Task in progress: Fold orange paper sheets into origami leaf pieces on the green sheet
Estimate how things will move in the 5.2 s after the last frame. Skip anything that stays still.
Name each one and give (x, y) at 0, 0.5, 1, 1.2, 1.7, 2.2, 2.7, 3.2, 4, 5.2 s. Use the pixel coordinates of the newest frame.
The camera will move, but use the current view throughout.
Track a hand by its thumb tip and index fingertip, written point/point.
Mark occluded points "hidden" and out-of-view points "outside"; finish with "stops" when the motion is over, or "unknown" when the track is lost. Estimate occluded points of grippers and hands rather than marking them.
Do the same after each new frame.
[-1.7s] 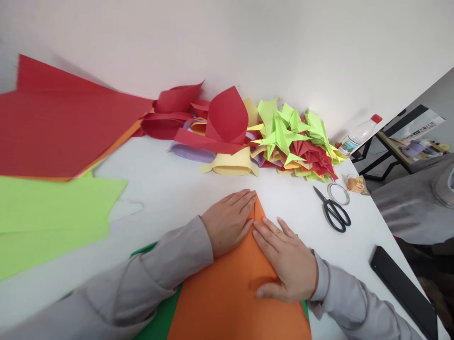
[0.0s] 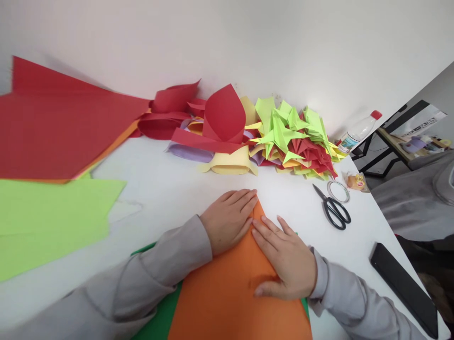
left hand: (251, 215)/(258, 200) (254, 235)/(260, 204) (256, 241)/(259, 204) unknown

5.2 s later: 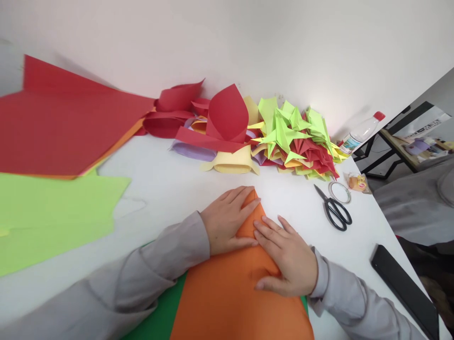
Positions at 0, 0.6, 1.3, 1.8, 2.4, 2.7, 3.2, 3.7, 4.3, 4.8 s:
folded orange paper sheet: (242, 280) (242, 279) (243, 282) (243, 282) (243, 283) (244, 283) (244, 283) (244, 285) (244, 288) (241, 292)
right hand: (253, 292)/(252, 234) (251, 293)/(253, 233) (253, 292)/(253, 234) (251, 291)/(254, 234) (250, 254)/(255, 212) (250, 258)/(255, 216) (251, 259)/(255, 216) (253, 262)/(256, 220) (278, 300)/(271, 246) outside/(288, 289)

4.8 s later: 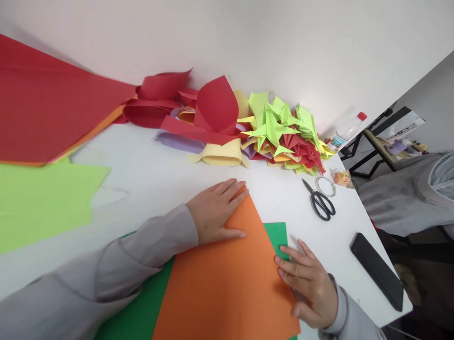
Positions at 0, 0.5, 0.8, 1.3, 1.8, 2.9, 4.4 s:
folded orange paper sheet: (228, 278) (227, 278) (223, 273) (225, 268) stops
left hand: (245, 234)/(246, 192) (244, 234)/(246, 191) (242, 231)/(249, 189) (242, 230)/(248, 190) (242, 231)/(248, 190) (243, 230)/(248, 192) (242, 230)/(241, 202)
right hand: (288, 323)/(274, 273) (316, 316)/(297, 310) (290, 281)/(278, 252) (241, 213)/(246, 193) (249, 230)/(251, 219) (244, 231)/(249, 207) (235, 201)/(243, 181)

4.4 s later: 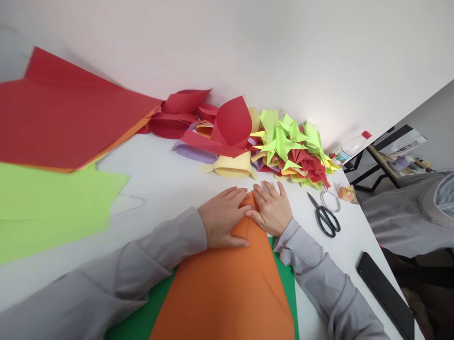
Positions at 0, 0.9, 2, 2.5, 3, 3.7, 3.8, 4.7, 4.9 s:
left hand: (247, 244)/(248, 214) (248, 234)/(248, 208) (250, 246)/(254, 203) (245, 220)/(246, 194) (251, 238)/(253, 206) (254, 241)/(253, 210) (253, 236)/(252, 210) (250, 239)/(253, 205) (250, 239)/(254, 206)
right hand: (243, 213)/(251, 193) (248, 219)/(248, 203) (250, 217)/(247, 205) (250, 216)/(246, 205) (256, 207)/(249, 200) (253, 208)/(254, 191) stops

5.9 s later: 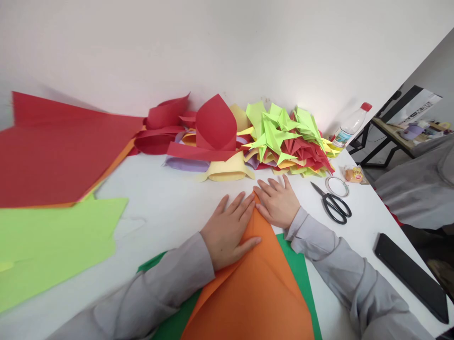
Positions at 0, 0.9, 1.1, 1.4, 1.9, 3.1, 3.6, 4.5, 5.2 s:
left hand: (259, 237)/(256, 205) (255, 227)/(255, 205) (257, 227)/(255, 204) (257, 227)/(255, 204) (256, 227)/(255, 204) (256, 226)/(255, 203) (256, 228)/(253, 205) (256, 228)/(254, 205) (244, 222)/(254, 206)

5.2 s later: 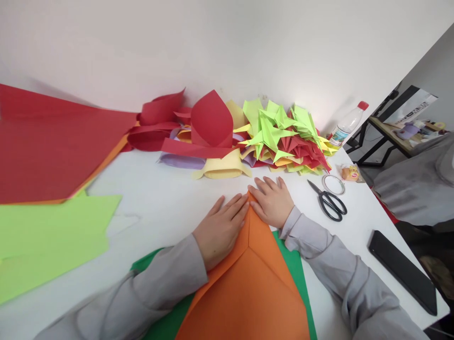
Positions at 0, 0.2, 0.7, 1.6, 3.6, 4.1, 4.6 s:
left hand: (240, 220)/(250, 203) (249, 226)/(250, 204) stops
right hand: (251, 202)/(248, 187) (250, 202)/(249, 187) (252, 200)/(248, 186) (251, 201)/(246, 192) (262, 193)/(256, 183) stops

